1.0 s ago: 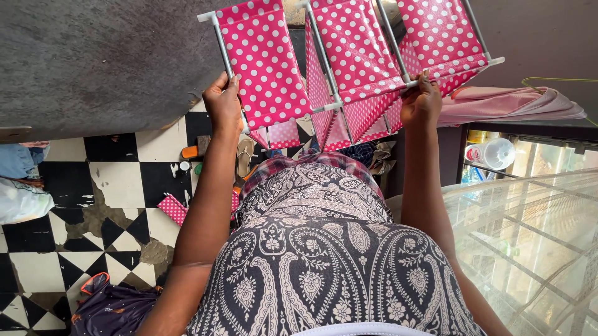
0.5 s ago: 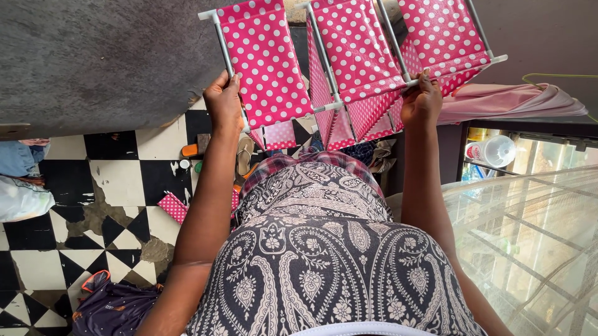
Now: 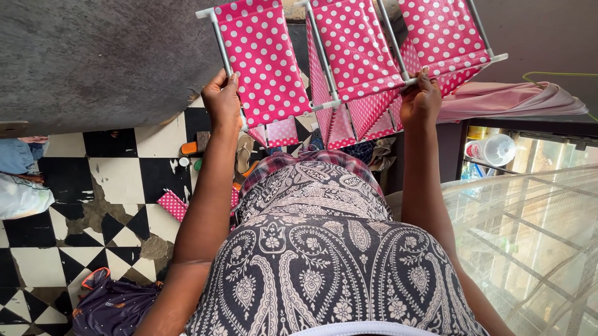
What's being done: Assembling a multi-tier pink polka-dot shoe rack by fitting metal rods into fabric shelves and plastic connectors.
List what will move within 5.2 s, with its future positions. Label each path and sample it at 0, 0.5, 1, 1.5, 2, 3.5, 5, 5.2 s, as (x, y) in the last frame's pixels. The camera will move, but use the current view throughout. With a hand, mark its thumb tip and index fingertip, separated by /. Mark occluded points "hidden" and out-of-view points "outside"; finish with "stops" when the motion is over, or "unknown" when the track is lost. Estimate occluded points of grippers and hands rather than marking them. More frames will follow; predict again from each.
left hand: (235, 74)/(234, 63) (236, 75)/(234, 65) (242, 80)/(249, 74) (240, 78)/(240, 76) (233, 70)/(229, 63) (231, 73)/(234, 71) (226, 72)/(226, 71) (225, 70)/(225, 67)
right hand: (428, 70)/(422, 73) (428, 70)/(426, 71) (428, 71)/(426, 73) (427, 71)/(423, 73) (427, 70)/(423, 72) (425, 72)/(420, 75) (418, 79)/(410, 84) (415, 80)/(407, 85)

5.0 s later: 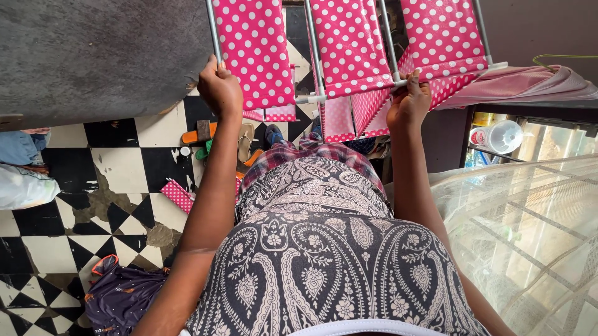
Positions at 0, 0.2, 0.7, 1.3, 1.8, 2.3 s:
pink polka-dot shoe rack: (349, 49) (348, 49) (352, 50) (345, 54) (347, 64) (355, 56)
left hand: (221, 66)/(221, 64) (220, 64)/(220, 60) (223, 66)/(223, 62) (244, 71)/(216, 52) (242, 76)/(239, 63) (236, 95)/(238, 90)
right hand: (420, 71)/(412, 76) (418, 72)/(409, 77) (418, 76)/(407, 82) (413, 75)/(405, 76) (420, 77)/(410, 81) (440, 70)/(425, 71)

